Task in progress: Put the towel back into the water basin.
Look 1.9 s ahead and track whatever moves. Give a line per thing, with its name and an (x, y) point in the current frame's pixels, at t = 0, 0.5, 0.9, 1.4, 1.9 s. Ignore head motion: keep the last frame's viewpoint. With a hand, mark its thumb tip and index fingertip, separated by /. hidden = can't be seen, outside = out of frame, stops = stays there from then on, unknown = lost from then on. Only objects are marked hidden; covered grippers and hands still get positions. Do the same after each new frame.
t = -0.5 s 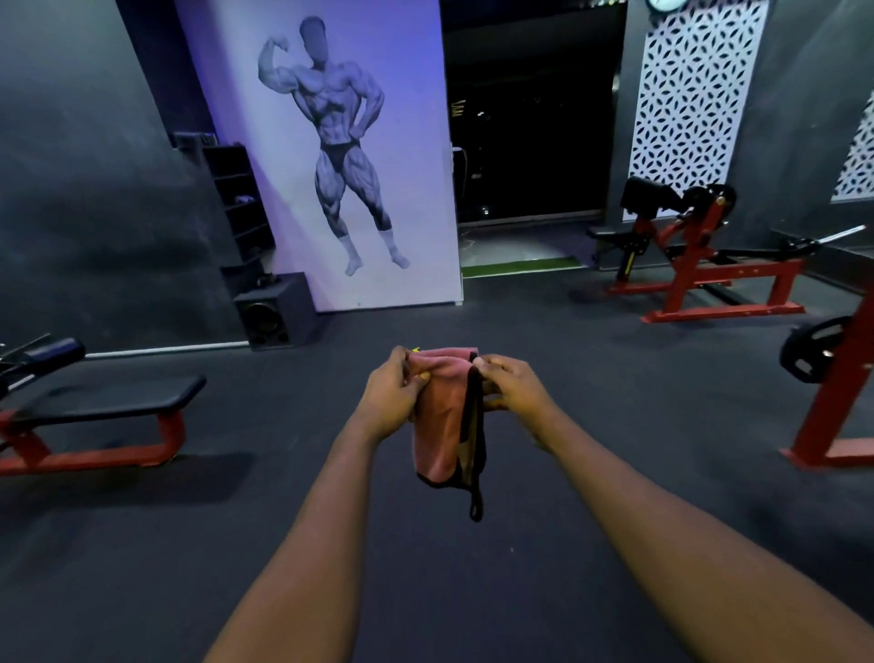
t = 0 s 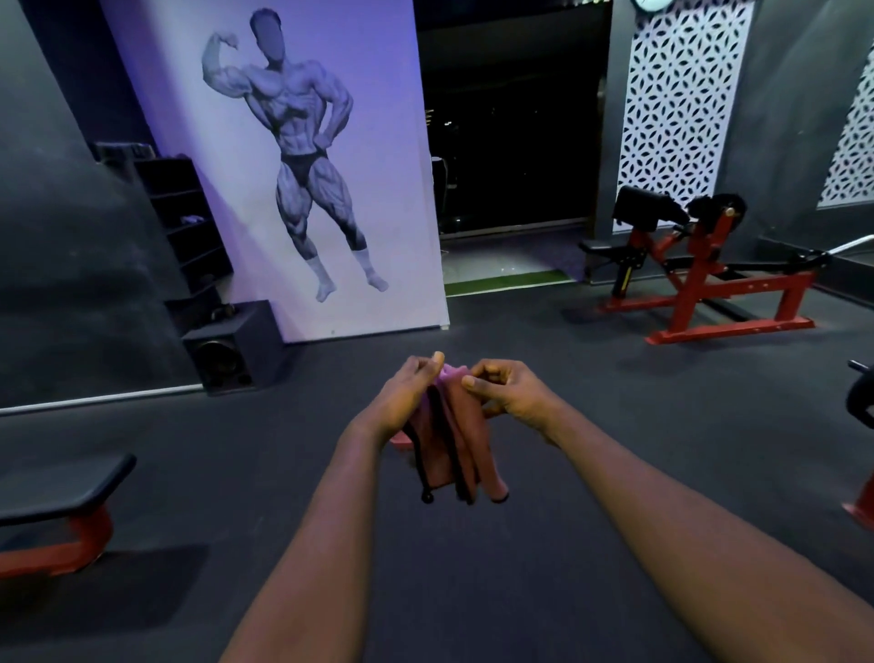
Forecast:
pink towel with black trim: (456, 435) (464, 324) (428, 296) (429, 284) (432, 301)
left hand: (444, 354)/(446, 382) (434, 320)/(433, 325) (406, 285)/(402, 281) (408, 271)/(407, 270) (415, 296)/(415, 295)
right hand: (464, 383)/(467, 392) (471, 273)/(472, 284) (445, 266)/(445, 274) (444, 263)/(445, 270) (446, 291)/(449, 295)

